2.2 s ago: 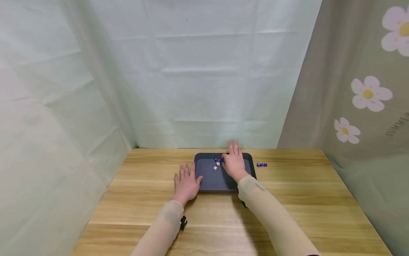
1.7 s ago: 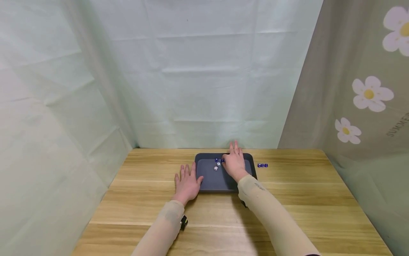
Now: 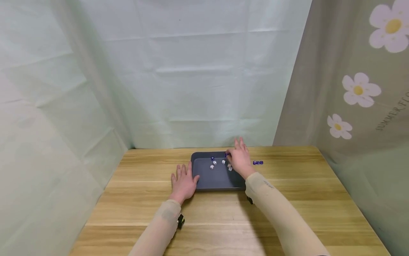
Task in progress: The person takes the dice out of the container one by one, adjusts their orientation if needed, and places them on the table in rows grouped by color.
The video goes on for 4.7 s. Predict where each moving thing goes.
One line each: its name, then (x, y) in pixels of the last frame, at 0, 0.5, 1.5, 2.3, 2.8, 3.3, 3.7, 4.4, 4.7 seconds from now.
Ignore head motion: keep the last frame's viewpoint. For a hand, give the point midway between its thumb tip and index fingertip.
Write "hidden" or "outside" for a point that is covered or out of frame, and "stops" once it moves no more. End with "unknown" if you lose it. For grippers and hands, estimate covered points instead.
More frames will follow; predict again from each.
blue die: (228, 154) (234, 153) (256, 154) (267, 160) (266, 162) stops
right hand: (220, 156) (227, 155) (250, 156) (261, 161) (260, 162) (260, 162) (259, 162) (261, 161) (260, 158)

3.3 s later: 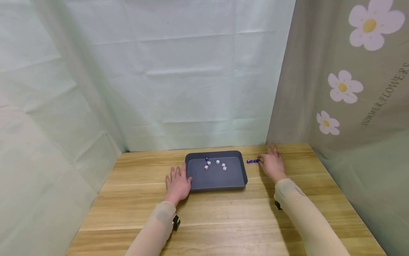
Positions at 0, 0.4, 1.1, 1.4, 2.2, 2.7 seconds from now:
right hand: (253, 160) (253, 160) (254, 159) (254, 157) (247, 154) (237, 154)

